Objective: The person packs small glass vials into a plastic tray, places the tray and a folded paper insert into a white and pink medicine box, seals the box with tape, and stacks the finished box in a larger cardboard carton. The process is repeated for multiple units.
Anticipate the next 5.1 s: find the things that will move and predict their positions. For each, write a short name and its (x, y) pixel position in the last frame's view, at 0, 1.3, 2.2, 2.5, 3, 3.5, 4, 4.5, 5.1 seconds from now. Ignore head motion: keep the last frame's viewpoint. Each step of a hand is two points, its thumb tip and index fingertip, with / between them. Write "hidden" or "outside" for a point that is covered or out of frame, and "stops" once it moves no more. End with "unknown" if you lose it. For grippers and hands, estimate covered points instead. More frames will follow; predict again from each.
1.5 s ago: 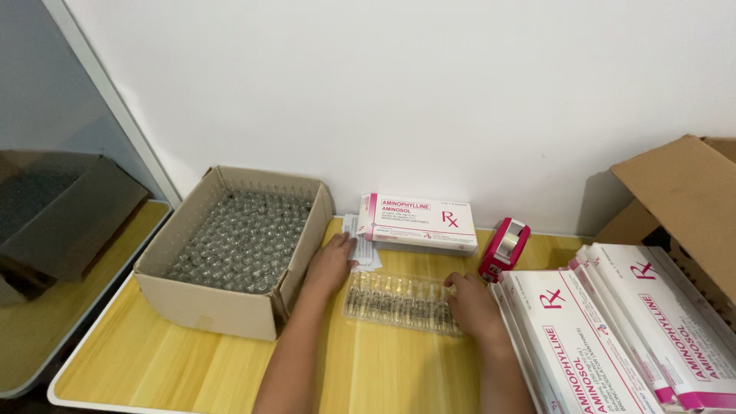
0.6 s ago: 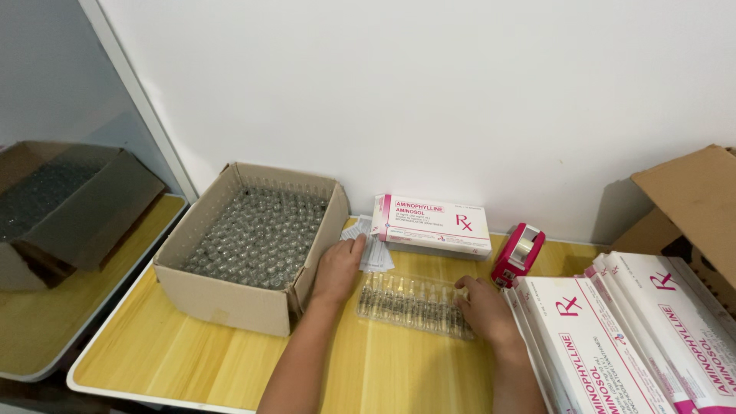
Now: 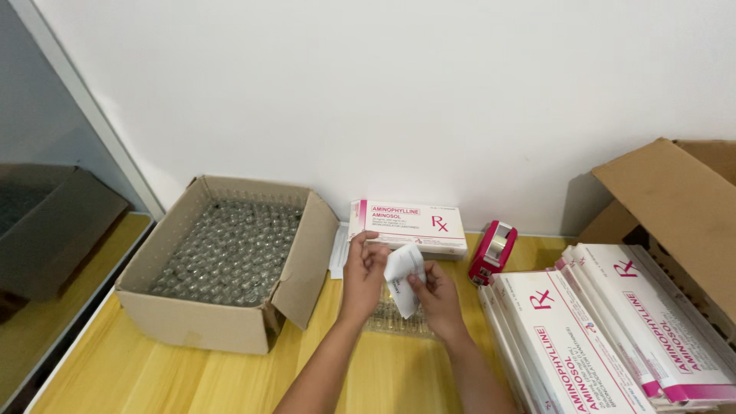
folded white paper insert: (404, 277) (413, 282) (401, 285) (396, 277) (415, 275) (395, 282) (400, 301) (387, 300) (409, 314)
white and pink medicine box: (408, 224) (408, 224) (408, 224) (408, 224) (408, 224) (408, 224) (408, 224) (408, 224) (420, 210)
left hand: (386, 250)/(380, 238) (389, 273)/(381, 263) (387, 284)/(388, 265) (383, 279)/(381, 264) (363, 255)/(368, 250) (393, 285)/(369, 239) (378, 265)/(366, 242) (362, 246)/(342, 236) (369, 203)/(363, 199)
right hand: (409, 275)/(408, 271) (435, 276)/(443, 249) (429, 272)/(423, 272) (426, 270)/(424, 274) (438, 276)/(445, 256) (416, 285)/(411, 271) (412, 293)/(408, 282) (375, 319)/(373, 283) (415, 267)/(429, 240)

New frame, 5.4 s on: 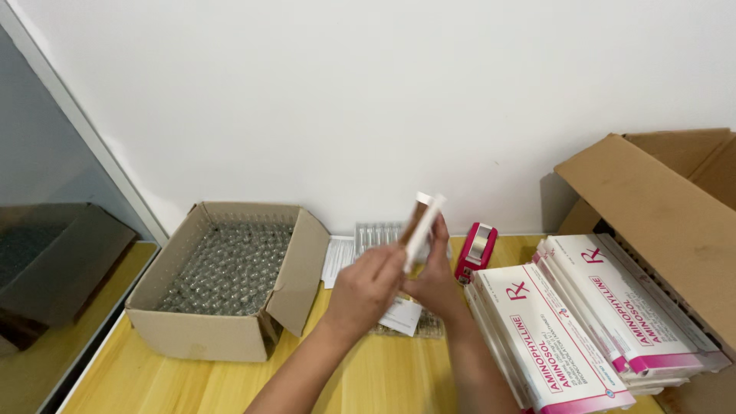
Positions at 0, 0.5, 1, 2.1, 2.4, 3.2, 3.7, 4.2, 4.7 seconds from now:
clear plastic tray of glass vials: (414, 324) (414, 324) (414, 324) (414, 324) (414, 324) (414, 324) (414, 324) (414, 324) (377, 319)
folded white paper insert: (399, 315) (399, 315) (399, 315) (399, 315) (399, 315) (399, 315) (399, 315) (399, 315) (372, 309)
white and pink medicine box: (419, 233) (385, 268) (404, 244) (369, 263) (369, 261) (345, 268) (335, 269) (369, 263) (352, 253)
left hand: (405, 272)/(402, 248) (414, 334)/(415, 325) (422, 320)/(429, 309) (402, 326)/(404, 257) (401, 317)/(409, 241) (412, 324)/(394, 253) (400, 320)/(395, 241) (404, 293)/(385, 232) (364, 306)/(333, 206)
right hand: (384, 277)/(437, 214) (468, 295)/(431, 243) (446, 275)/(447, 242) (425, 277)/(422, 242) (427, 261)/(414, 254) (408, 290)/(387, 275) (392, 290)/(381, 281) (396, 283)/(395, 265) (385, 318)/(385, 286)

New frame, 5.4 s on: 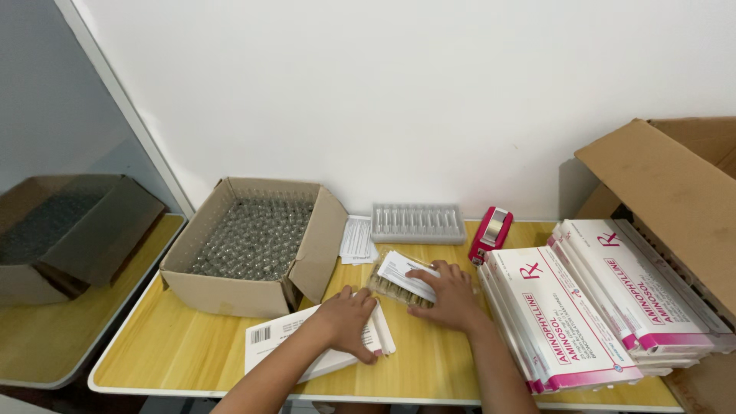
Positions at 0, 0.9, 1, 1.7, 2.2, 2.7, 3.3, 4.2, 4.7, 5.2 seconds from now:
clear plastic tray of glass vials: (412, 287) (409, 314) (411, 315) (404, 314) (405, 311) (393, 306) hidden hidden hidden hidden
folded white paper insert: (408, 276) (398, 311) (397, 313) (393, 315) (398, 322) hidden hidden hidden hidden hidden
white and pink medicine box: (316, 343) (302, 342) (301, 343) (305, 338) (316, 338) (329, 329) (420, 244) (426, 233) (431, 237) (431, 238)
left hand: (367, 365)/(367, 304) (363, 355)/(361, 298) (361, 359)/(361, 302) (364, 360)/(365, 302) (375, 360)/(374, 304) (385, 347)/(380, 290) (447, 259)/(402, 219) (450, 238)/(403, 211) (463, 254)/(405, 205) (408, 224)/(415, 218)
right hand: (410, 313)/(409, 276) (416, 356)/(392, 316) (416, 357)/(391, 320) (412, 362)/(387, 302) (415, 304)/(431, 271) (417, 283)/(410, 270) (442, 235)/(427, 214) (455, 220)/(434, 210) (450, 240)/(451, 212) (445, 232)/(431, 214)

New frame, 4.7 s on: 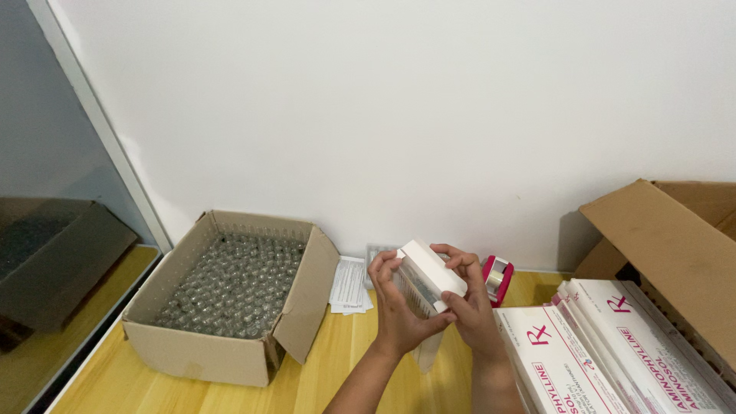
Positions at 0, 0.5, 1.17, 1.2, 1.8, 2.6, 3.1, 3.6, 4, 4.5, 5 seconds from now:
white and pink medicine box: (425, 293) (426, 295) (424, 295) (424, 295) (422, 298) (431, 308) stops
left hand: (460, 314)/(399, 257) (402, 279)/(408, 270) (408, 279)/(410, 267) (408, 279)/(411, 268) (406, 280)/(408, 272) (412, 278)/(413, 273) (414, 273)/(413, 271) (418, 272)/(417, 268) (420, 271)/(417, 267) (421, 272)/(419, 270) (411, 283)/(412, 280)
right hand: (447, 298)/(448, 267) (441, 289)/(427, 269) (436, 291)/(434, 272) (435, 293)/(433, 273) (437, 291)/(425, 281) (453, 286)/(450, 274) (461, 295)/(444, 280) (458, 300)/(441, 287) (452, 302)/(441, 287) (464, 290)/(449, 279) (460, 290)/(446, 281)

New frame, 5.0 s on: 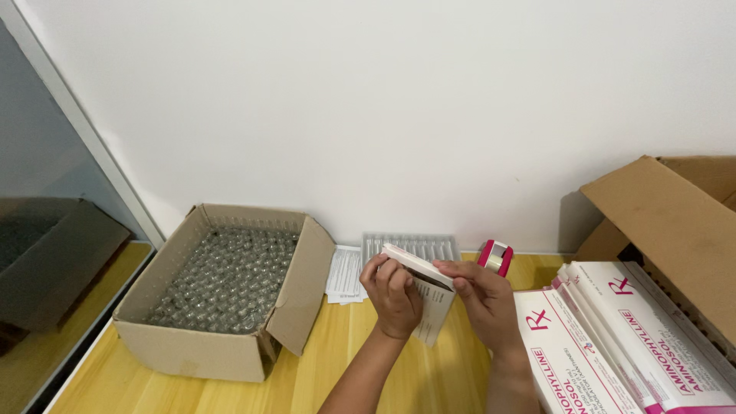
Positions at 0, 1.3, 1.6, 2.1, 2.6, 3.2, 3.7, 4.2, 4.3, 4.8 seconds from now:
white and pink medicine box: (428, 296) (428, 290) (425, 288) (419, 290) (413, 290) (412, 291) (419, 293) stops
left hand: (406, 272)/(407, 269) (412, 262)/(414, 258) (409, 260)/(407, 259) (386, 244)/(392, 228) (388, 245)/(394, 240) (392, 249)/(391, 256) (415, 271)/(398, 257) stops
right hand: (456, 278)/(442, 269) (453, 276)/(448, 267) (446, 280)/(442, 271) (454, 270)/(444, 262) (432, 267)/(432, 257) (429, 263)/(430, 260) (427, 260)/(429, 257) (428, 250)/(438, 252) (428, 246)/(439, 248) (427, 250)/(439, 237)

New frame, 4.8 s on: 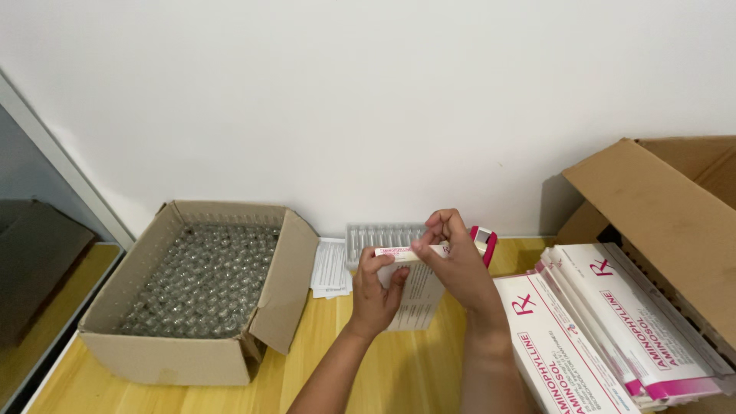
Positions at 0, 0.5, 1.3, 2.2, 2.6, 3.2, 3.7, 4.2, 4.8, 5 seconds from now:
white and pink medicine box: (413, 287) (409, 285) (543, 297) (580, 355) (578, 354) (582, 350) (570, 345) (605, 351) (608, 331) (608, 331)
left hand: (405, 268)/(388, 257) (401, 288)/(383, 273) (531, 307)/(544, 286) (542, 335)/(484, 302) (538, 330)/(492, 295) (512, 298)/(495, 272) (493, 296)/(486, 277) (577, 258)/(554, 228) outside outside
right hand: (417, 246)/(429, 232) (419, 289)/(440, 262) (601, 369)/(645, 331) outside/(667, 403) outside/(613, 392) outside/(642, 410) outside/(605, 405) outside outside outside

